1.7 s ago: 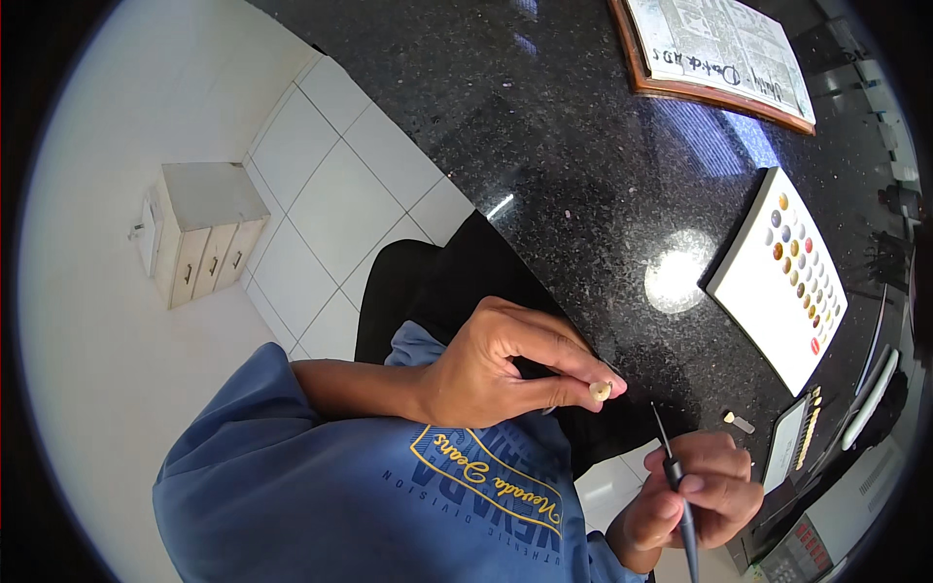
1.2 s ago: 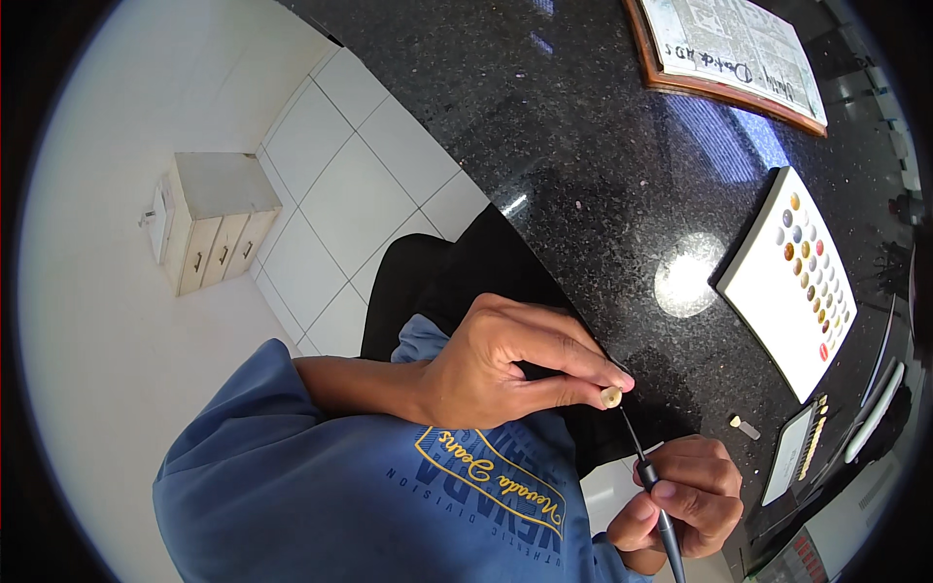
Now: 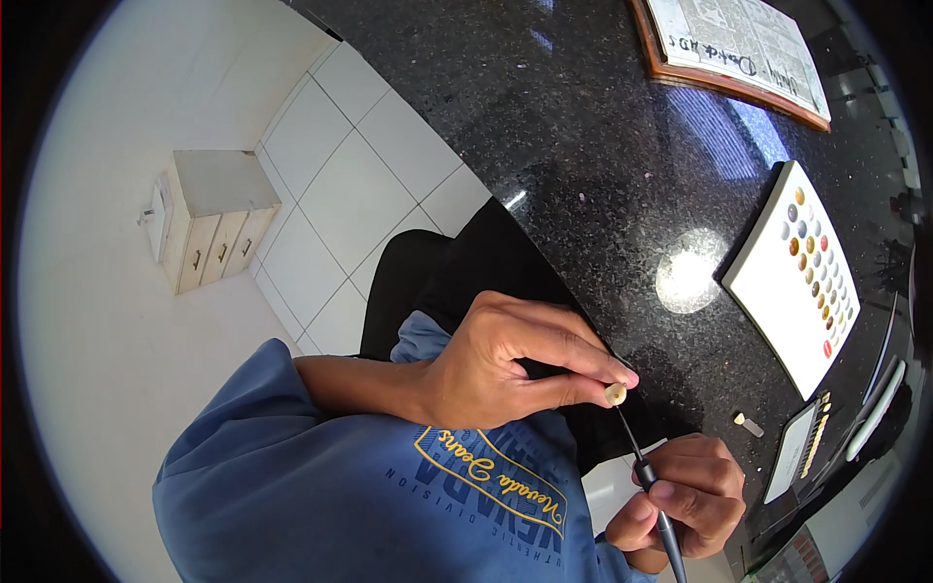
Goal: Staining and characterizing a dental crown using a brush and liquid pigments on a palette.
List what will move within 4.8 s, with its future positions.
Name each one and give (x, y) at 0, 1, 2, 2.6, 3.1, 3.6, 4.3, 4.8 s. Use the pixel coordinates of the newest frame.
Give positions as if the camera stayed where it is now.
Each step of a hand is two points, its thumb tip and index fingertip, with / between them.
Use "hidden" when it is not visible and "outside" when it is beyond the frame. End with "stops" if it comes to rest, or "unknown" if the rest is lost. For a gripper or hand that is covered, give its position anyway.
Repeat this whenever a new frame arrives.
ivory dental crown on metal forceps: (615, 394) (595, 391) (596, 396) stops

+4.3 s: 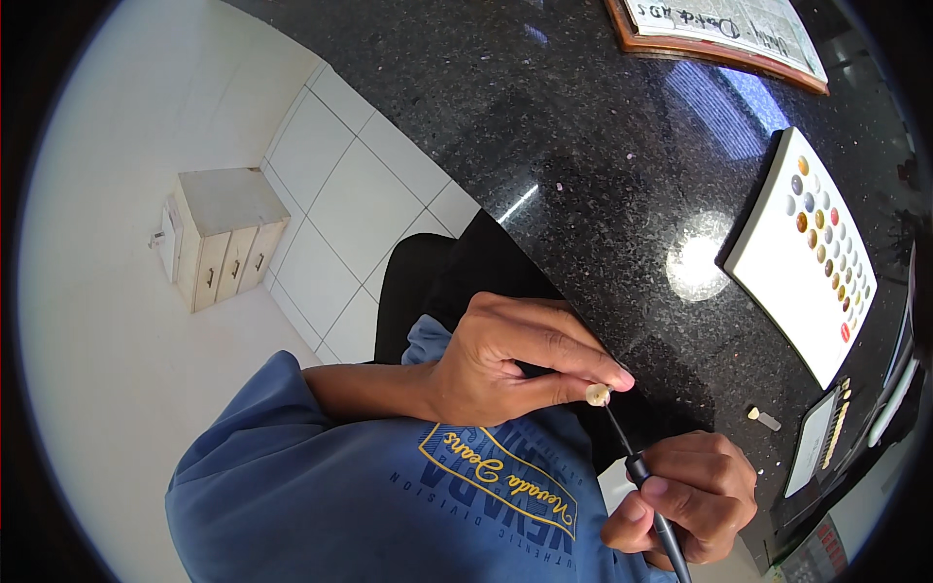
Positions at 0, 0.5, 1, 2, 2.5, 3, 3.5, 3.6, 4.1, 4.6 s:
fine dark gray staining brush: (650, 491) (651, 492) (652, 488) (653, 494) (651, 491) (652, 493) (651, 494) (658, 495) (695, 501) (660, 492)
ivory dental crown on metal forceps: (596, 395) (596, 394) (597, 394) (598, 394) (599, 394) (599, 395) (601, 395) (601, 394) (614, 388) (624, 386)

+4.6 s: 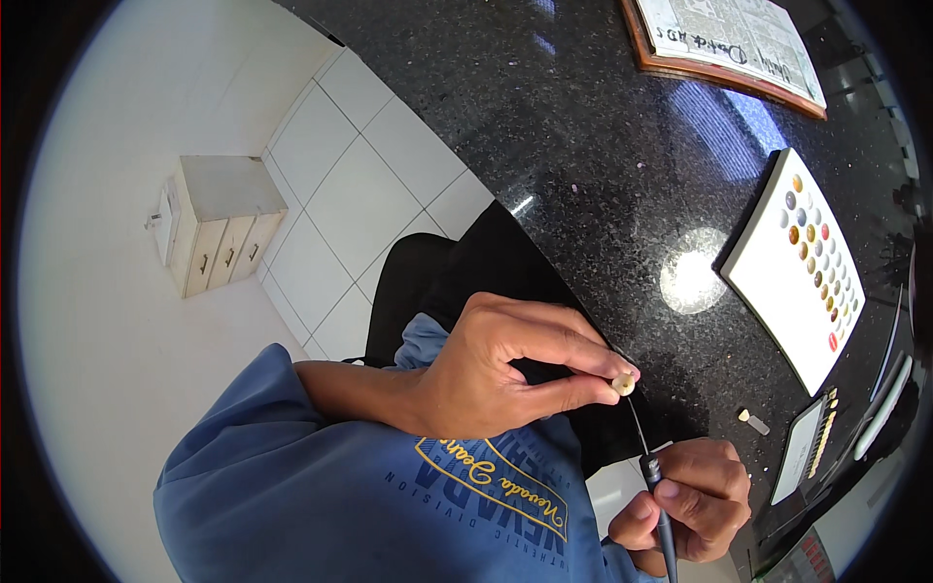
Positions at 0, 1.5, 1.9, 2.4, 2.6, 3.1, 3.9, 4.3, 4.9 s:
ivory dental crown on metal forceps: (622, 385) hidden (619, 384) (618, 383) (618, 383) (615, 382) (614, 381) (611, 380) (609, 370)

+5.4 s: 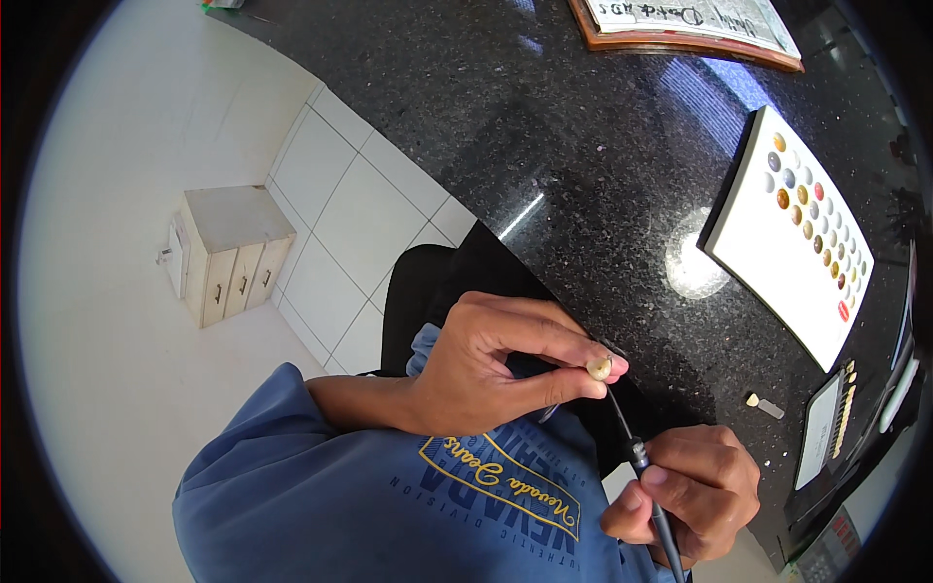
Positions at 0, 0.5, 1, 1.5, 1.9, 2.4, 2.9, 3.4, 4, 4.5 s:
fine dark gray staining brush: (650, 481) (653, 488) (653, 487) (662, 475) (630, 460) (633, 461) (655, 480) (642, 473) stops
ivory dental crown on metal forceps: (599, 367) (595, 387) (591, 370) (586, 354) (584, 351) (588, 353) (591, 384) stops
right hand: (625, 477)/(659, 480) (637, 487)/(664, 491) (632, 485)/(661, 488) (633, 489)/(679, 482) (601, 463)/(655, 468) (607, 467)/(662, 471) (642, 512)/(680, 493) (628, 486)/(669, 478) stops

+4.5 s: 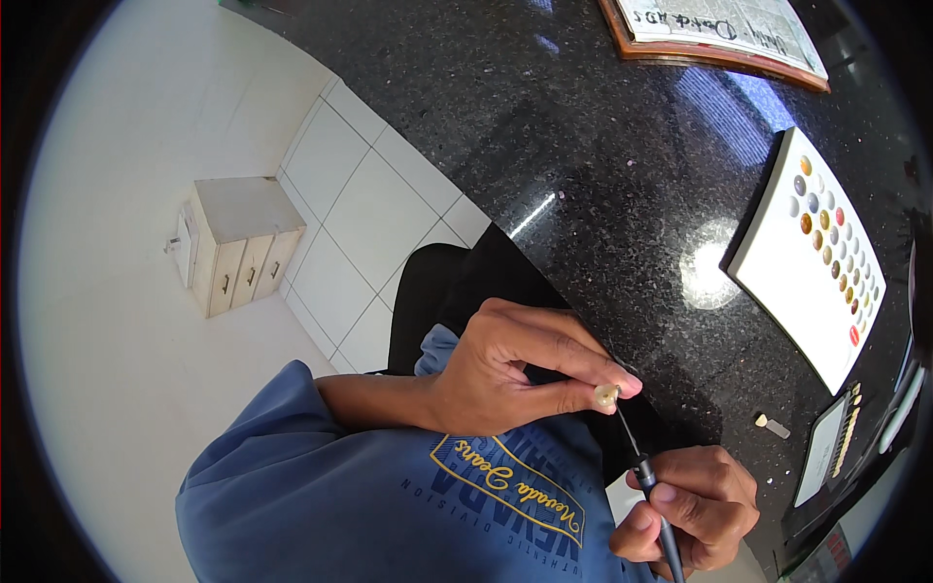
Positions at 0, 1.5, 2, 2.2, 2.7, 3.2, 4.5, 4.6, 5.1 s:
ivory dental crown on metal forceps: (606, 395) hidden (618, 404) (618, 404) (628, 381) (631, 377) (624, 377) (624, 377) (608, 382)

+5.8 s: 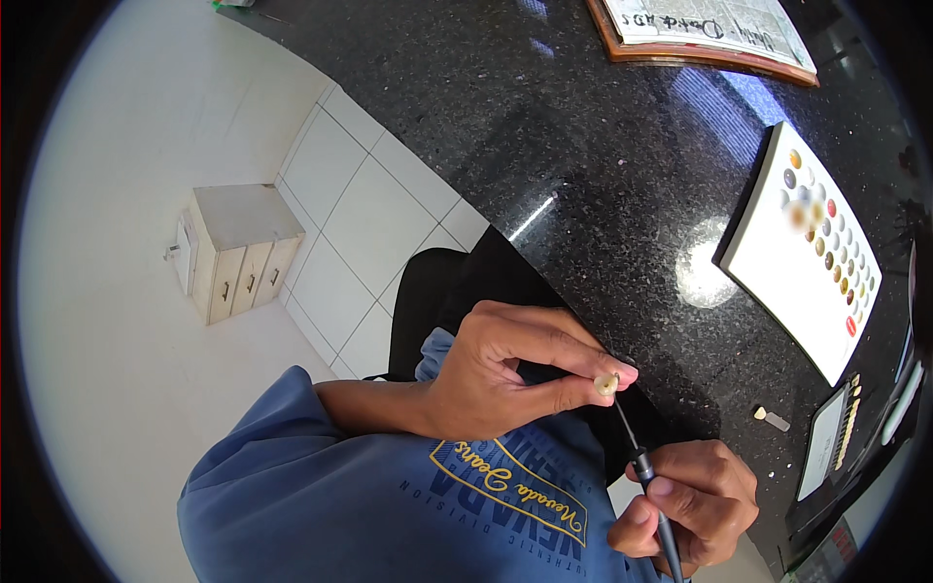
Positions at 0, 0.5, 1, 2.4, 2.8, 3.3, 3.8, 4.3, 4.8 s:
fine dark gray staining brush: (652, 487) (678, 499) (668, 499) (668, 500) (673, 502) (793, 548) hidden (891, 191) (888, 193)
ivory dental crown on metal forceps: (606, 383) (613, 408) (615, 410) (613, 410) (584, 406) (583, 371) (575, 359) (584, 366) (589, 379)
left hand: (607, 391)/(624, 371) (600, 384)/(626, 365) (599, 381)/(627, 364) (603, 380)/(626, 366) (577, 380)/(598, 369) (582, 365)/(597, 355) (569, 369)/(584, 356) (575, 382)/(574, 351) (567, 393)/(577, 361)
right hand: (634, 489)/(664, 488) (659, 514)/(696, 505) (642, 506)/(679, 502) (643, 507)/(676, 506) (640, 518)/(672, 499) (805, 527)/(815, 507) (892, 291)/(896, 277) (845, 176)/(843, 173) (833, 193)/(836, 187)

